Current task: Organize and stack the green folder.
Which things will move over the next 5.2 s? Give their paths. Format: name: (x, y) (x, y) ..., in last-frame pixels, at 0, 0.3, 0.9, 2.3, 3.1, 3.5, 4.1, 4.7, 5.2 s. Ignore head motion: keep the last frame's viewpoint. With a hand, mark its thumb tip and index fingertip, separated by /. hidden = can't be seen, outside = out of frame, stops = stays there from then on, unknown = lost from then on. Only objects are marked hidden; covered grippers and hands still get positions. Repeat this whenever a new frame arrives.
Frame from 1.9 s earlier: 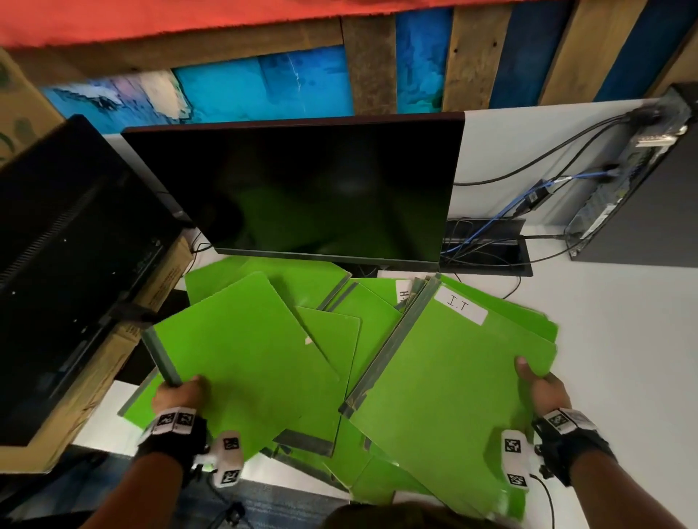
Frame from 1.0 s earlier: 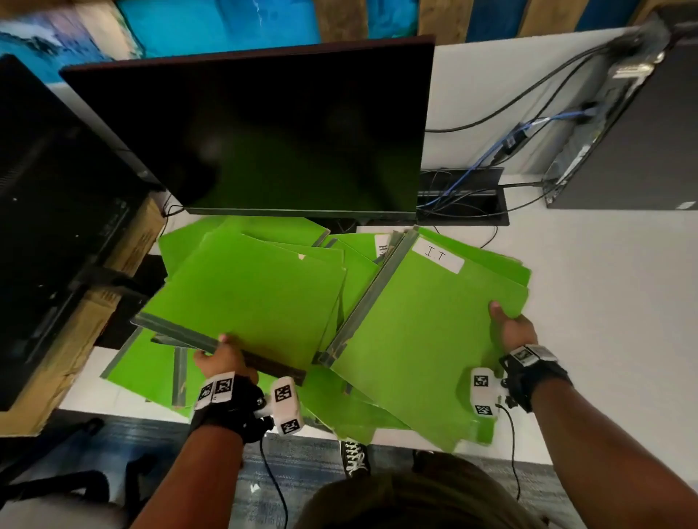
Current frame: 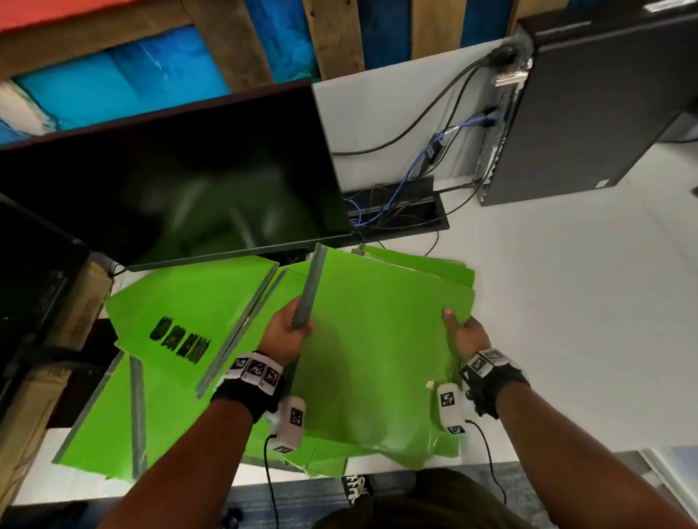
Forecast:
stack of green folders: (398, 354) (400, 351) (386, 354) (391, 354) (387, 356) (387, 354) (390, 351) (393, 358) (416, 371)
plain green folder with grey spine: (376, 349) (389, 357) (384, 354) (391, 359) (387, 361) (387, 356) (392, 357) (393, 361) (437, 361)
green folder with four black scribbles: (191, 319) (191, 319) (191, 319) (183, 358) (217, 397) (229, 381) (234, 365) (158, 340) (314, 307)
left hand: (314, 325)/(314, 305) (326, 337)/(321, 309) (275, 358)/(246, 330) (163, 369)/(153, 417) (181, 389)/(179, 387) (216, 352)/(213, 349) (234, 357)/(230, 346) (140, 334)/(137, 315) (307, 289)/(297, 290)

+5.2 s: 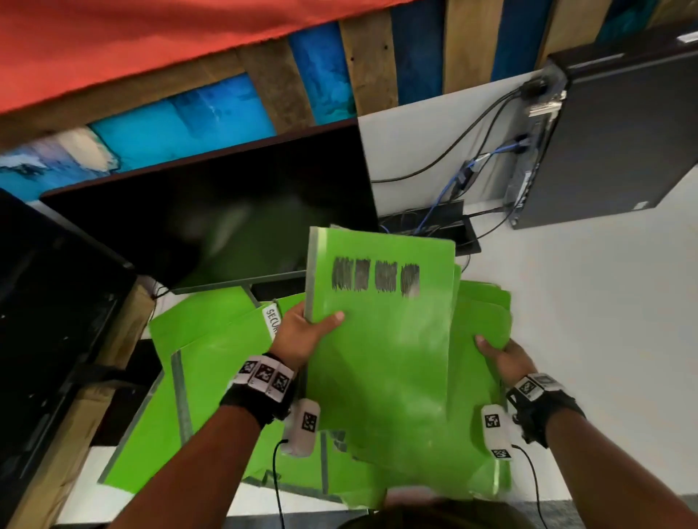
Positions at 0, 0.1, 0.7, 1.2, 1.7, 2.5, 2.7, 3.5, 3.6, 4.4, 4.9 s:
stack of green folders: (453, 398) (458, 395) (434, 383) (425, 382) (422, 383) (424, 381) (429, 378) (444, 382) (442, 380) (425, 375) (446, 414)
green folder with four black scribbles: (378, 333) (395, 346) (423, 380) (419, 378) (420, 378) (424, 378) (426, 377) (460, 365) (449, 369) (421, 373) (464, 413)
green folder labelled SECURITY: (224, 376) (224, 376) (224, 376) (240, 394) (222, 402) (229, 368) (274, 376) (354, 345) (337, 345) (215, 320) (358, 276)
left hand: (346, 313)/(336, 314) (363, 321)/(353, 322) (368, 343)/(357, 329) (228, 415)/(184, 433) (198, 423)/(174, 418) (172, 378)/(186, 378) (226, 373)/(241, 379) (315, 336)/(313, 349) (295, 330)/(294, 341) (165, 327)/(143, 296) (291, 267)/(291, 241)

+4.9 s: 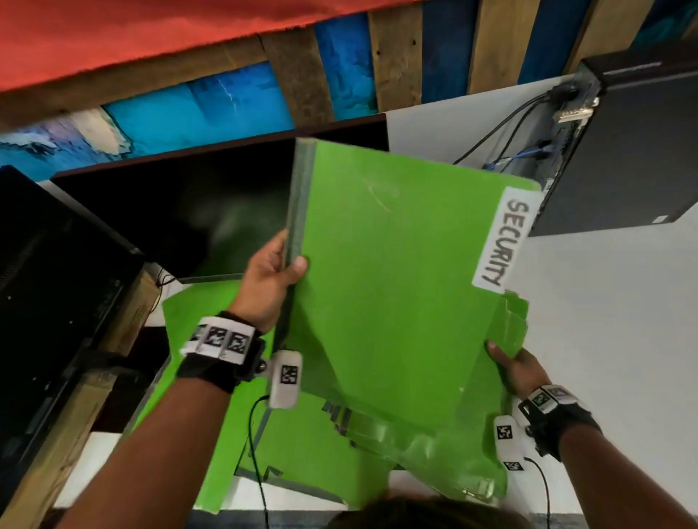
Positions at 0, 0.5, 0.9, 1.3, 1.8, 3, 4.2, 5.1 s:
stack of green folders: (453, 420) (443, 393) (436, 387) (438, 386) (427, 382) (428, 383) (430, 379) (476, 387)
green folder labelled SECURITY: (404, 284) (433, 370) (425, 381) (436, 364) (427, 364) (428, 365) (430, 365) (477, 371)
plain green folder with grey spine: (196, 308) (196, 308) (196, 308) (196, 308) (196, 308) (213, 328) (282, 380) (315, 384)
left hand: (308, 264)/(309, 237) (386, 317)/(373, 336) (367, 331)/(354, 350) (388, 343)/(369, 318) (300, 361)/(269, 345) (258, 350)/(268, 330) (265, 328)/(257, 332) (281, 316)/(272, 332)
right hand: (487, 344)/(492, 344) (503, 351)/(497, 360) (518, 327)/(491, 352) (491, 341)/(489, 341) (487, 344)/(489, 342) (485, 345)/(488, 341) (490, 345)/(488, 342) (537, 350)/(538, 358)

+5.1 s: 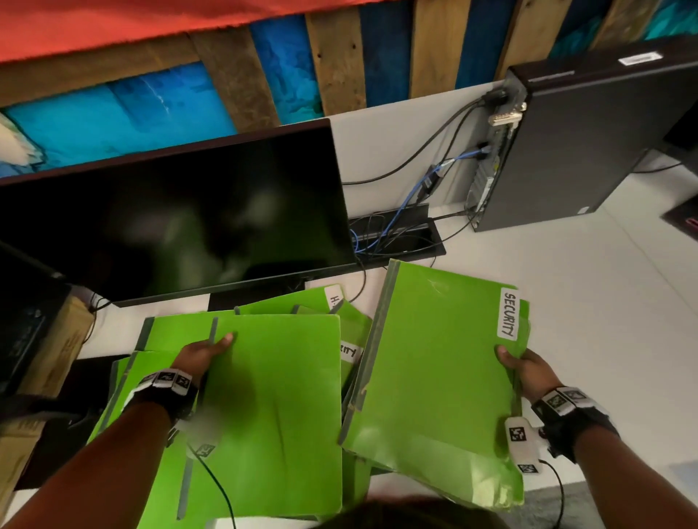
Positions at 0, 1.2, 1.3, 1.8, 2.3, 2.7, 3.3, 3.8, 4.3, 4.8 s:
stack of green folders: (438, 382) (457, 387) (459, 389) (455, 388) (467, 401) (463, 397) (457, 392) (457, 388) (416, 374) (425, 365)
green folder labelled SECURITY: (438, 365) (458, 370) (459, 372) (457, 376) (515, 358) (537, 329) (535, 326) (534, 329) (500, 320) (498, 316)
plain green folder with grey spine: (270, 414) (296, 422) (294, 424) (242, 319) (437, 363) (461, 387) (455, 386) (458, 380) (411, 367) (422, 359)
green folder labelled I.T: hidden hidden hidden (430, 482) (430, 482) (430, 482) (363, 431) (337, 449) (215, 438) (223, 403)
left hand: (237, 333)/(228, 350) (274, 388)/(254, 371) (275, 393)/(261, 374) (201, 318)/(214, 296) (401, 320)/(374, 314) (403, 350)/(390, 321) (310, 415)/(273, 379) (284, 379)/(270, 385) (157, 418)/(138, 434) (181, 387)/(177, 400)
right hand: (491, 340)/(492, 347) (518, 358)/(517, 356) (518, 358)/(517, 357) (520, 361)/(517, 356) (526, 358)/(520, 355) (524, 361)/(512, 355) (517, 362)/(511, 354) (509, 361)/(508, 354) (466, 357)/(463, 342) (471, 347)/(471, 352)

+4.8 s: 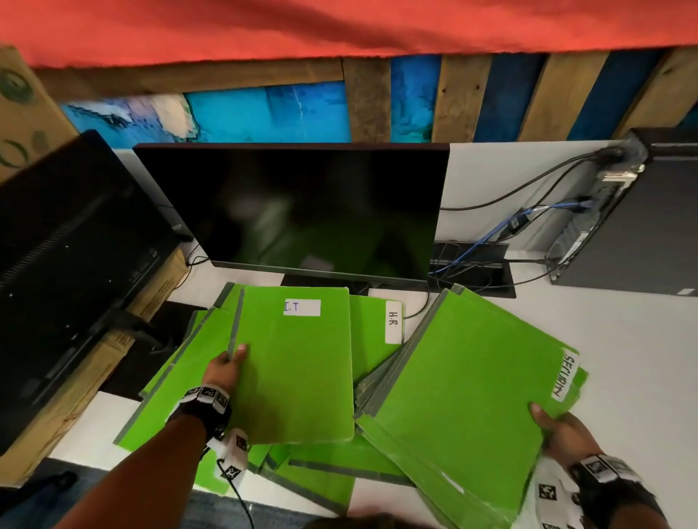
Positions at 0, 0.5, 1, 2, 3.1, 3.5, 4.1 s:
stack of green folders: (471, 401) (471, 404) (470, 406) (469, 422) (462, 391) (461, 393) (439, 414)
green folder labelled SECURITY: (564, 374) (566, 374) (564, 373) (565, 380) (566, 357) (555, 366) hidden
green folder labelled I.T: (292, 365) (316, 382) (320, 369) (537, 362) (465, 380) (440, 380) (412, 384)
green folder labelled H.R: (373, 338) (373, 338) (347, 292) hidden hidden hidden hidden
green folder with small black scrawl: (180, 387) (180, 387) (180, 387) (180, 387) (180, 387) (180, 387) (281, 377)
plain glossy green folder: (265, 305) (265, 305) (265, 305) (265, 305) (265, 305) (265, 305) (258, 366)
left hand: (246, 347)/(238, 358) (296, 354)/(282, 354) (286, 347)/(270, 335) (415, 335)/(406, 326) (320, 373)/(311, 368) (331, 384)/(307, 379) (240, 310)/(243, 282)
right hand: (527, 397)/(524, 403) (523, 395)/(527, 398) (534, 404)/(534, 410) (540, 396)/(533, 401) (517, 383)/(522, 371) (510, 383)/(517, 376) (493, 398)/(495, 390)

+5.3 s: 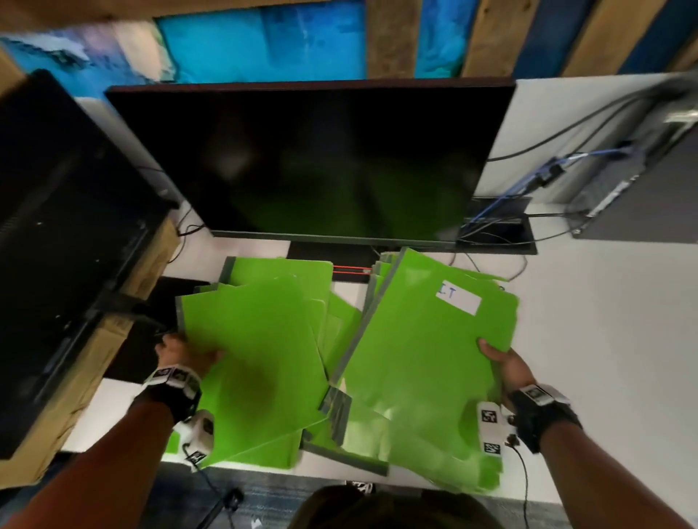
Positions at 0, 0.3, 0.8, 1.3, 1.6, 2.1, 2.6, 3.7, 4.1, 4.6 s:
stack of green folders: (425, 371) (421, 370) (450, 389) (437, 372) (426, 372) (427, 367) (429, 368) (432, 371) (432, 368) (440, 373)
green folder labelled I.T: (428, 349) (425, 348) (475, 351) hidden hidden hidden hidden hidden hidden hidden
green folder with small black scrawl: (273, 376) (260, 352) (398, 323) hidden hidden hidden hidden hidden hidden hidden
plain glossy green folder: (251, 365) (236, 351) (366, 321) (426, 371) (421, 372) (423, 367) (425, 368) (429, 367) (429, 366) (442, 365)
green folder with dark taped spine: (278, 275) (278, 275) (278, 275) (278, 275) (278, 275) (276, 345) (260, 351) (184, 308) (105, 268) (285, 239)
left hand: (223, 357)/(178, 346) (198, 338)/(194, 320) (330, 295)/(311, 268) (385, 328)/(365, 297) (311, 317)/(287, 298) (246, 368)/(202, 374) (218, 388)/(201, 409) (119, 333)/(103, 329) (5, 330)/outside (189, 289)/(193, 278)
right hand: (473, 341)/(472, 336) (477, 340)/(474, 336) (475, 351)/(470, 337) (496, 333)/(476, 335) (474, 343)/(472, 335) (480, 348)/(472, 335) (473, 345)/(472, 336) (484, 351)/(473, 334) (480, 348)/(473, 335) (476, 344)/(471, 334)

